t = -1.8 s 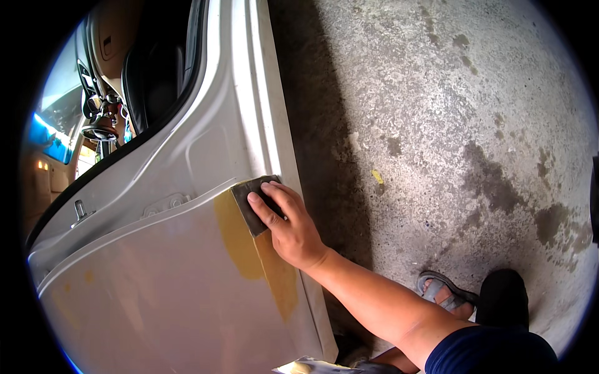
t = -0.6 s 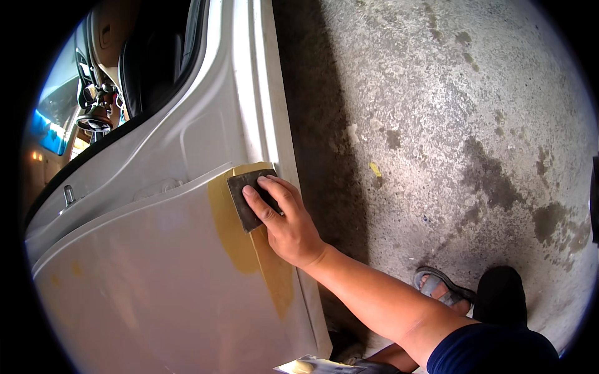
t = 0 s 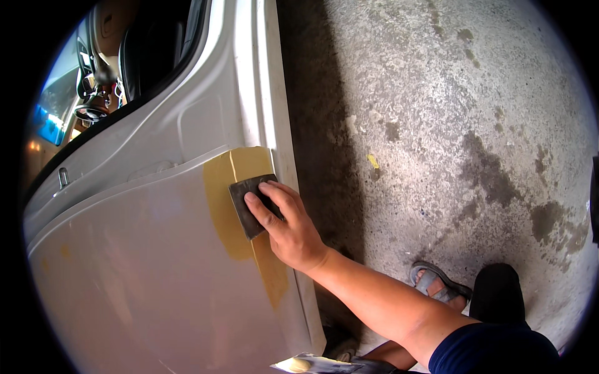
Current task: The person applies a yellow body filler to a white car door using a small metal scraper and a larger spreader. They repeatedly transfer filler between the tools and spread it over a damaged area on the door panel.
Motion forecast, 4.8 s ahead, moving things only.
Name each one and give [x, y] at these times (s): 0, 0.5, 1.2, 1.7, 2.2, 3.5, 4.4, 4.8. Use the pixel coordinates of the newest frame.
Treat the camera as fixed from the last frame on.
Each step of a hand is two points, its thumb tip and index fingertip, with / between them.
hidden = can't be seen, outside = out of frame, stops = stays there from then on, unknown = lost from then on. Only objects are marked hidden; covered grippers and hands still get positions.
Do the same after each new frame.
small metal scraper: [255, 204] [264, 227] [274, 263] [281, 285] [289, 307] [333, 248] [307, 327] [329, 257]
large metal spreader with yellow filler: [314, 365] [319, 369] outside outside outside [303, 369] [290, 366] [279, 365]
left hand: [320, 372]/[300, 360] outside/[304, 365] outside/[311, 372] outside outside outside/[284, 367] outside/[269, 363] outside/[260, 364]
right hand: [275, 217]/[246, 196] [283, 240]/[255, 223] unknown

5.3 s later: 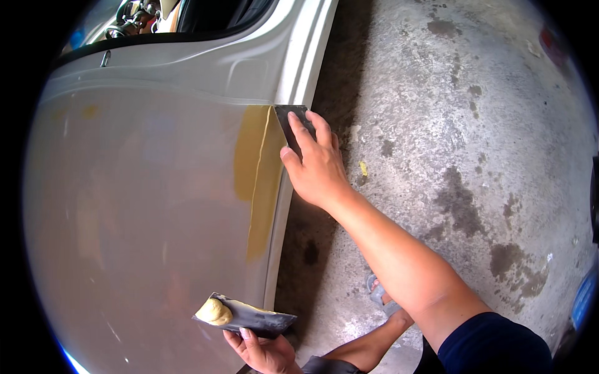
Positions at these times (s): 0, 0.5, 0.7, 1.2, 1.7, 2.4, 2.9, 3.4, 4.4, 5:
small metal scraper: [295, 128] [285, 138] [280, 156] [273, 196] [265, 245] [301, 276] [289, 124] [279, 151] [264, 259] [292, 253]
large metal spreader with yellow filler: [245, 317] [247, 314] [247, 316] [248, 320] [245, 326] [240, 322] [244, 315] [243, 316] [245, 334] [238, 331]
left hand: [243, 331]/[223, 313] [245, 330]/[225, 312] [245, 331]/[226, 313] [245, 334]/[226, 317] [244, 341]/[224, 323] [238, 334]/[218, 316] [242, 327]/[220, 309] [242, 328]/[222, 311] [242, 345]/[223, 329] [238, 345]/[217, 328]
right hand: [288, 151]/[296, 116] [278, 165]/[282, 129] [276, 183]/[276, 148] [273, 225]/[268, 190] [269, 272]/[258, 240] [314, 291]/[296, 270] [280, 146]/[291, 113] [273, 177]/[278, 143] [268, 285]/[259, 256] [296, 279]/[286, 250]

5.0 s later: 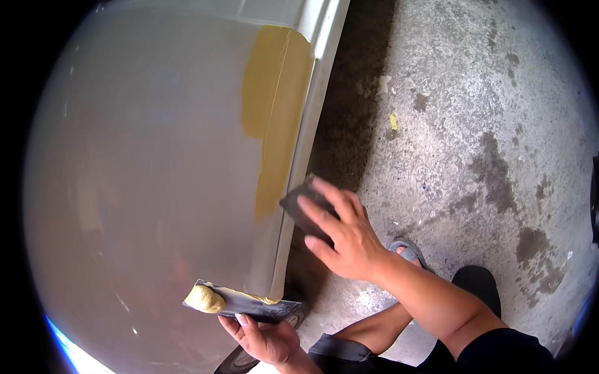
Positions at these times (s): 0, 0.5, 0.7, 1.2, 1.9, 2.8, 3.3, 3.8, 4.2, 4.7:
small metal scraper: [311, 209] [267, 210] [272, 223] [272, 241] [296, 132] [272, 237] [277, 197] [290, 292] [331, 204] [378, 174]
large metal spreader with yellow filler: [241, 303] [241, 315] [241, 318] [242, 319] [241, 305] [241, 311] [242, 312] [248, 300] [241, 295] [246, 275]
left hand: [241, 320]/[218, 299] [239, 329]/[217, 310] [240, 332]/[218, 312] [240, 332]/[219, 312] [238, 321]/[217, 301] [238, 325]/[219, 305] [242, 329]/[221, 307] [250, 319]/[230, 294] [240, 313]/[219, 291] [243, 296]/[221, 268]
right hand: [314, 241]/[304, 204] [268, 242]/[256, 206] [276, 250]/[263, 215] [277, 269]/[261, 237] [288, 169]/[288, 124] [281, 259]/[266, 226] [280, 226]/[270, 193] [313, 316]/[284, 292] [332, 232]/[330, 197] [378, 188]/[375, 170]

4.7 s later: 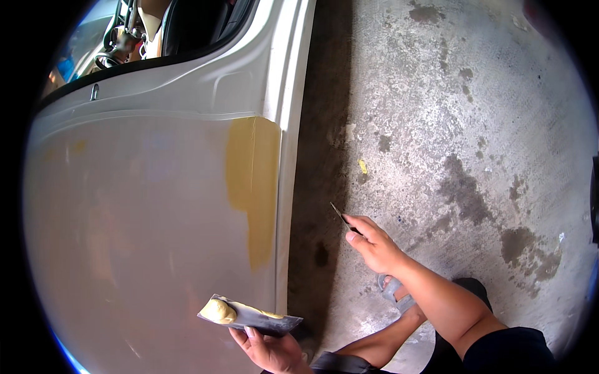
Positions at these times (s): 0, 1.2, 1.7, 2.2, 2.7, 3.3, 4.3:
small metal scraper: [347, 222] [310, 128] [299, 129] [269, 126] [285, 132] [320, 129] [317, 148]
large metal spreader with yellow filler: [249, 316] [283, 271] [302, 262] [298, 266] [301, 279] [294, 277] [221, 215]
left hand: [249, 332]/[229, 312] [271, 287]/[270, 262] [291, 279]/[287, 253] [288, 282]/[286, 256] [290, 293]/[285, 270] [284, 288]/[272, 266] [208, 221]/[194, 211]
right hand: [348, 234]/[346, 218] [335, 135]/[324, 128] [326, 136]/[311, 126] [303, 131]/[285, 116] [315, 137]/[298, 125] [334, 139]/[332, 130] [324, 158]/[322, 151]

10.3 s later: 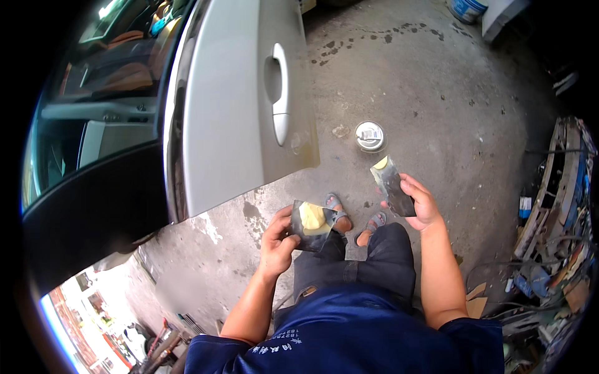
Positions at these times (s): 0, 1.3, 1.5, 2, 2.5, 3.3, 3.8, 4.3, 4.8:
small metal scraper: [392, 187] [377, 181] [364, 165] [337, 142] [330, 145] [311, 142] [342, 181] [324, 164] [307, 164]
large metal spreader with yellow filler: [312, 225] [338, 213] [335, 200] [319, 186] [313, 192] [318, 217] [322, 207] [318, 218] [319, 221]
left hand: [295, 241]/[300, 222] [334, 227]/[332, 215] [330, 213]/[329, 202] [314, 199]/[312, 187] [315, 205]/[299, 187] [323, 227]/[309, 219] [330, 216]/[315, 212] [327, 227]/[312, 223] [328, 229]/[311, 226]
right hand: [404, 182]/[388, 177] [382, 180]/[382, 180] [374, 166]/[372, 166] [349, 147]/[336, 138] [337, 154]/[326, 139] [318, 149]/[311, 158] [355, 186]/[343, 185] [331, 175]/[326, 169] [312, 172]/[309, 169]

